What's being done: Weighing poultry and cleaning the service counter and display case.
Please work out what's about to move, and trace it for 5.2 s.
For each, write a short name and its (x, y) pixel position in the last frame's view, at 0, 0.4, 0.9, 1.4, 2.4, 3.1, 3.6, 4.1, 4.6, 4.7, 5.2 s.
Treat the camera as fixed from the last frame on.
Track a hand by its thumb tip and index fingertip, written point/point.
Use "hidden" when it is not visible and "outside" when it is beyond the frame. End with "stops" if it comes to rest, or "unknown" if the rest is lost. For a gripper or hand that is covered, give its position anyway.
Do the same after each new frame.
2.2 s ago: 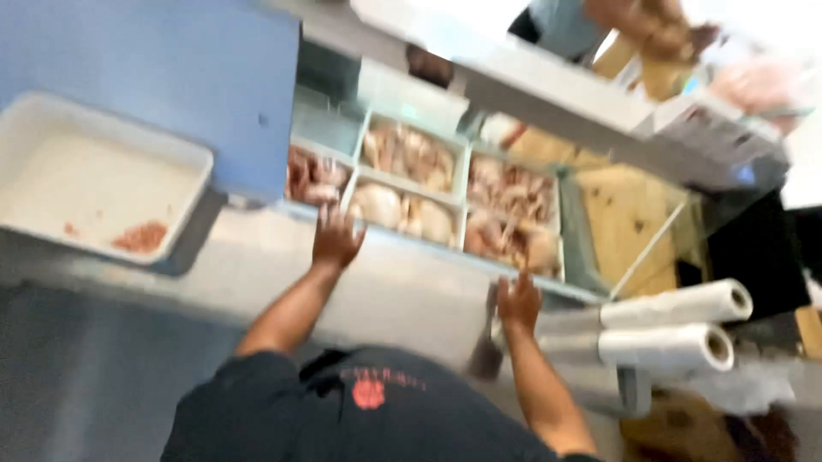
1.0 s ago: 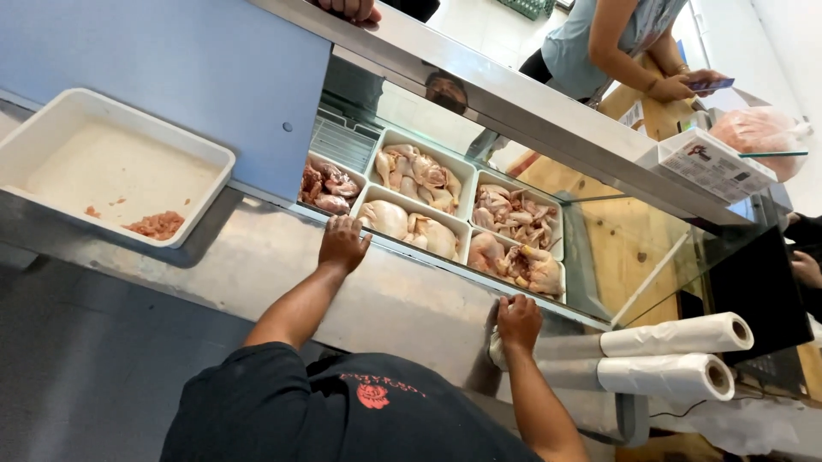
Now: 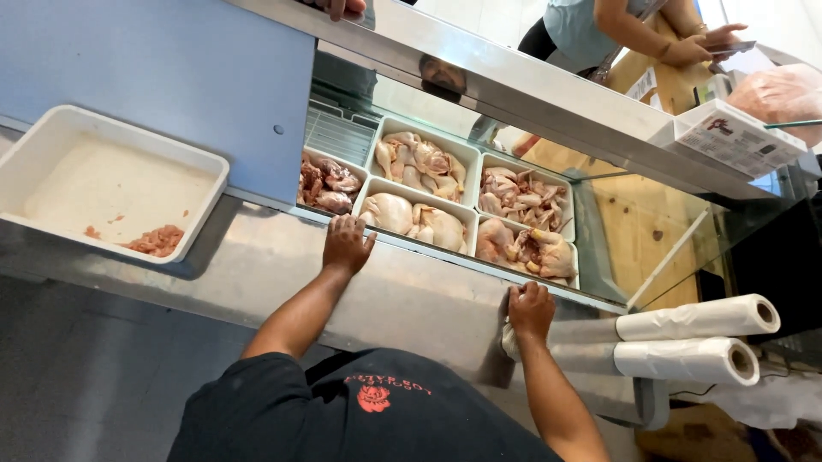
off-white cleaning cloth: (510, 339) (510, 339) (510, 339) (510, 339) (510, 339) (510, 339) (514, 336) (524, 335) (543, 322) (543, 321) (554, 330)
right hand: (511, 286)/(526, 289) (512, 287)/(526, 290) (510, 284)/(522, 289) (512, 285)/(523, 289) (513, 286)/(524, 290) (512, 287)/(523, 290) (509, 288)/(521, 291) (520, 300)/(532, 297) (512, 344)/(516, 327) (507, 343)/(510, 329) (541, 353)/(540, 326)

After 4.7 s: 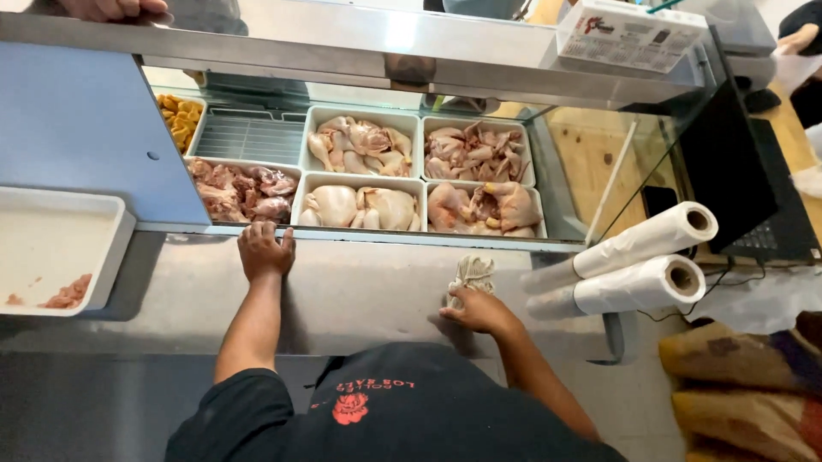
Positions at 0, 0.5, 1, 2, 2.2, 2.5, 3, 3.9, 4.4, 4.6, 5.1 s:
right hand: (441, 310)/(450, 295) (464, 315)/(467, 286) (439, 319)/(448, 300) (466, 297)/(470, 258) (462, 305)/(468, 277) (450, 314)/(456, 283) (450, 284)/(466, 300) (443, 287)/(456, 299) (448, 286)/(455, 300) stops

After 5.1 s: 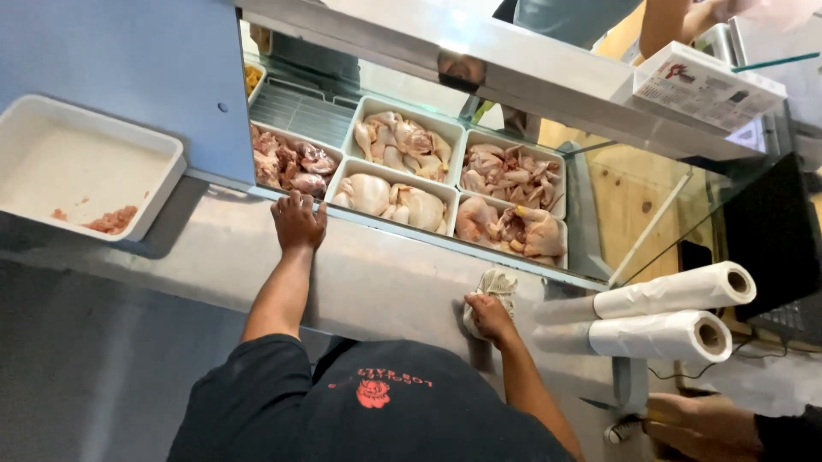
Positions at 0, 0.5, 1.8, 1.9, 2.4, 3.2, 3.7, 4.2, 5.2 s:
left hand: (326, 202)/(308, 204) (326, 203)/(306, 204) (327, 203)/(308, 204) (327, 202)/(308, 202) (315, 207)/(329, 188) (322, 203)/(302, 197) (319, 205)/(299, 206) (317, 206)/(293, 197) (405, 286)/(401, 274)
right hand: (466, 295)/(469, 308) (462, 294)/(466, 309) (464, 295)/(469, 308) (465, 295)/(470, 309) (453, 298)/(461, 315) (464, 299)/(465, 308) (457, 301)/(459, 312) (456, 299)/(460, 314) (569, 264)/(556, 263)

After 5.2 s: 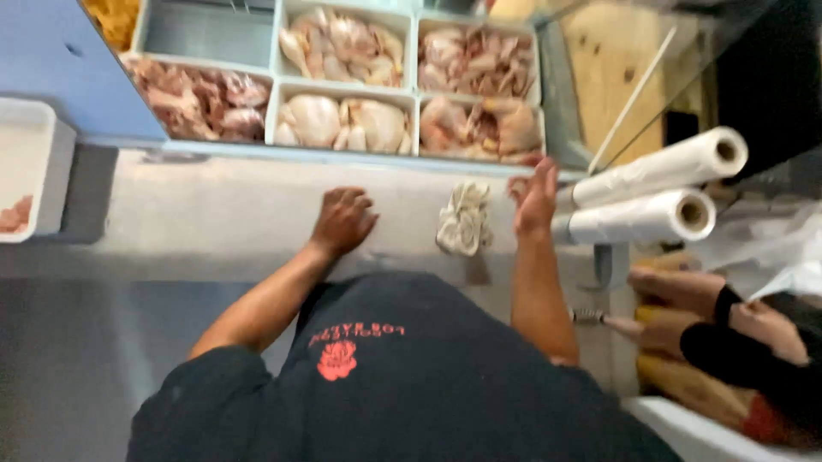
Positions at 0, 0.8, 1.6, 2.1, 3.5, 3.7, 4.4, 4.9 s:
left hand: (376, 216)/(369, 205) (334, 133)/(323, 127) (370, 183)/(347, 164) (159, 219)/(124, 218) (224, 341)/(210, 327) (255, 312)/(267, 304) (324, 262)/(309, 278) (334, 180)/(325, 189)
right hand: (548, 159)/(534, 160) (377, 235)/(346, 235) (416, 248)/(407, 226) (293, 249)/(280, 250) (284, 227)/(285, 217) (425, 132)/(431, 115) (446, 196)/(463, 176) (573, 163)/(571, 139)

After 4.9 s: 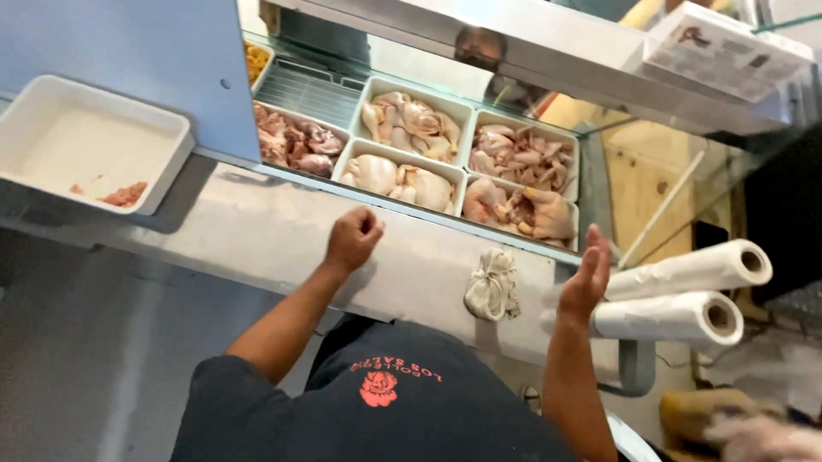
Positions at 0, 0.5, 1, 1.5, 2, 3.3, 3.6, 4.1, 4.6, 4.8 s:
off-white cleaning cloth: (492, 285) (481, 280) (476, 268) (444, 294) (272, 343) outside outside outside (210, 298) (241, 243)
left hand: (383, 223)/(373, 229) (441, 294)/(442, 290) (482, 303)/(477, 275) (426, 317)/(428, 307) (236, 340)/(262, 317) outside outside outside (46, 334)/(73, 322) (27, 245)/(35, 235)
right hand: (595, 249)/(596, 229) (473, 270)/(497, 251) (489, 256)/(490, 257) (441, 263)/(439, 279) (307, 296)/(298, 313) outside outside outside (248, 259)/(270, 257) (263, 228)/(289, 223)

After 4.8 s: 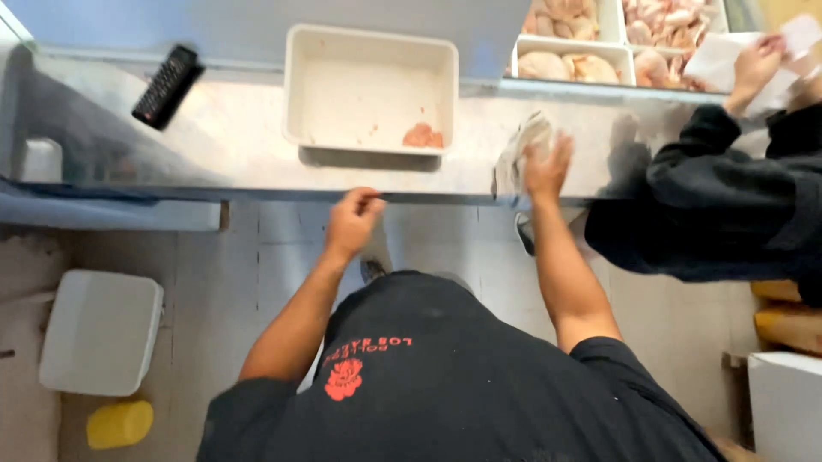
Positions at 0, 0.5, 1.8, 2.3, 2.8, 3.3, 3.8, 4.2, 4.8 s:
off-white cleaning cloth: (521, 159) (530, 152) (533, 157) (536, 143) stops
left hand: (380, 202)/(378, 193) (290, 143)/(268, 142) (271, 145)/(258, 146) (266, 151)/(255, 146) (269, 146)/(257, 145) (275, 147)/(263, 148) (274, 144)/(263, 145) stops
right hand: (530, 142)/(562, 129) (516, 150)/(542, 131) stops

